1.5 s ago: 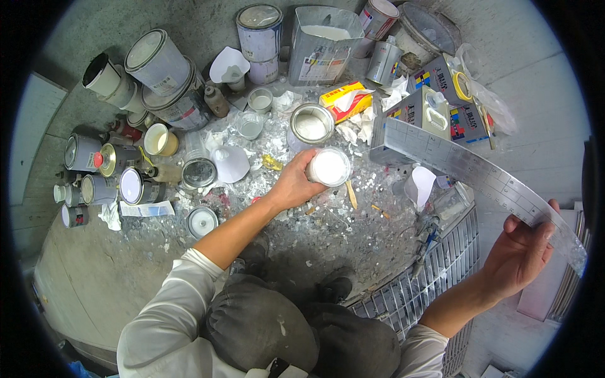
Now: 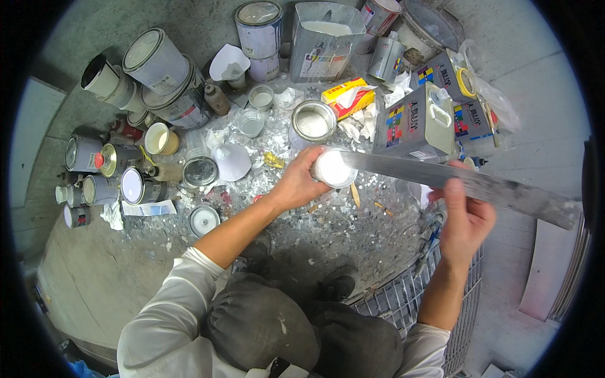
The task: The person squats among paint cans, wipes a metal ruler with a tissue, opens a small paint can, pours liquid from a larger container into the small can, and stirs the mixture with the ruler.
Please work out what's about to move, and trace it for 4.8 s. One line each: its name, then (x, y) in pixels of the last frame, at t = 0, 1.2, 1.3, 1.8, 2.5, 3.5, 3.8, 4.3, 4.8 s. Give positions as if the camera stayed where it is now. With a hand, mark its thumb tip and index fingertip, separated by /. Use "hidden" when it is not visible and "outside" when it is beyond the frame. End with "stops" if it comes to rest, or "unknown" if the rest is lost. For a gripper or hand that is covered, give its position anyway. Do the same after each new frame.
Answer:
small clear cup of white paint: (334, 168) (336, 169) (336, 170) (333, 164) (338, 181) (320, 170) (324, 165) (330, 174) (337, 186)
long metal ruler: (458, 181) (436, 166) (432, 163) (460, 166) (448, 149) (327, 69) (339, 70) (363, 83) (386, 98)
large grey rectangular can with white handle and open spout: (416, 123) (416, 123) (416, 123) (416, 123) (416, 123) (421, 119) (427, 129) (396, 219) (396, 229)
left hand: (332, 185)/(328, 151) (333, 186)/(329, 152) (333, 186)/(329, 152) (332, 181)/(326, 150) (333, 198)/(336, 160) (328, 187)/(325, 152) (327, 181)/(325, 146) (327, 192)/(327, 156) (333, 200)/(334, 165)
right hand: (451, 185)/(450, 166) (412, 163)/(410, 154) (416, 160)/(410, 152) (501, 176)/(491, 161) (448, 150)/(437, 136) (412, 125)/(454, 151) (441, 147)/(480, 156) (404, 252)/(457, 181) (407, 251)/(449, 178)

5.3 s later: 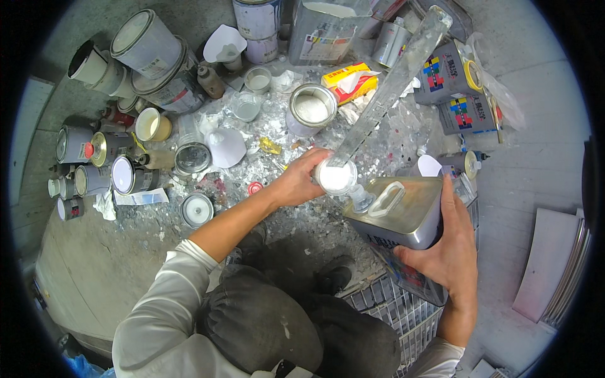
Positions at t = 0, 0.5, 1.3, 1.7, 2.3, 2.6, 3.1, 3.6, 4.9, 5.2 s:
small clear cup of white paint: (336, 176) (337, 177) (314, 148) (325, 164) (340, 181) (336, 169) (336, 167) stops
long metal ruler: (392, 87) (392, 85) (329, 44) (356, 64) (431, 121) (434, 163) (433, 184) (435, 188) (441, 176) (437, 168)
large grey rectangular can with white handle and open spout: (399, 230) (401, 230) (420, 116) (417, 108) stops
left hand: (331, 190)/(334, 155) (334, 191)/(336, 158) (318, 169)/(315, 127) (326, 183)/(329, 142) (335, 201)/(346, 161) (331, 187)/(336, 151) unknown
right hand: (408, 250)/(452, 175) (409, 251)/(455, 173) (431, 117)/(472, 129) (412, 119)/(450, 130) (386, 132)/(378, 124) (389, 160)/(393, 150) (388, 168)/(392, 154) (385, 171)/(391, 154) (394, 169)/(394, 158) (407, 162)/(402, 151)

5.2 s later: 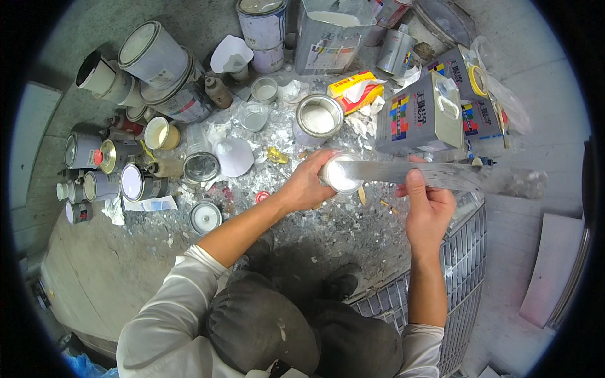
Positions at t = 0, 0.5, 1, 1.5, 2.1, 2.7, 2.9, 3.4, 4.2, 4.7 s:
small clear cup of white paint: (342, 173) (340, 169) (340, 167) (339, 167) (344, 171) (322, 166) (324, 167) (321, 163) stops
long metal ruler: (442, 176) (438, 173) (478, 184) (505, 189) (428, 161) (430, 126) (430, 126) (436, 119) stops
left hand: (340, 188)/(339, 153) (339, 187)/(337, 152) (337, 184)/(334, 149) (337, 183)/(335, 150) (337, 198)/(335, 150) (315, 181)/(313, 154) (318, 180)/(315, 155) (311, 175)/(307, 150) (243, 278)/(264, 268) (237, 292)/(248, 283)
right hand: (411, 173)/(407, 161) (432, 169)/(423, 159) (510, 197)/(501, 173) (548, 224)/(545, 189) (452, 155)/(441, 153) (444, 113)/(444, 128) (447, 115)/(447, 132) (452, 244)/(456, 246) (426, 232)/(429, 230) (425, 231)/(426, 235)

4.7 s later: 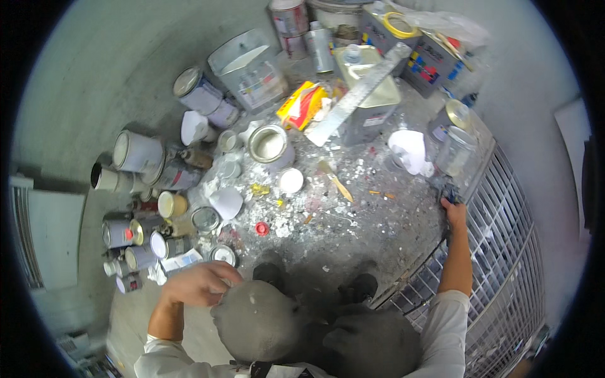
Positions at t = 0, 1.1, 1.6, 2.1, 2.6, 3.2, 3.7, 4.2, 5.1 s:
translucent plastic bag: (447, 26) (447, 26) (451, 28) (469, 13) (468, 229) (406, 213) (405, 236) (419, 215) (411, 250)
left hand: (226, 301)/(235, 293) (206, 260)/(214, 263) (424, 32)/(416, 6) outside (478, 267)/(509, 264) (458, 254)/(454, 241) (449, 178)/(443, 165) (435, 284)/(444, 275) (401, 275)/(425, 240)
right hand: (442, 201)/(448, 204) (438, 199)/(443, 210) (432, 203)/(437, 214) (438, 208)/(448, 206) (458, 285)/(499, 222) (421, 275)/(449, 258) (431, 225)/(425, 231) (471, 215)/(449, 224) (339, 313)/(344, 303)

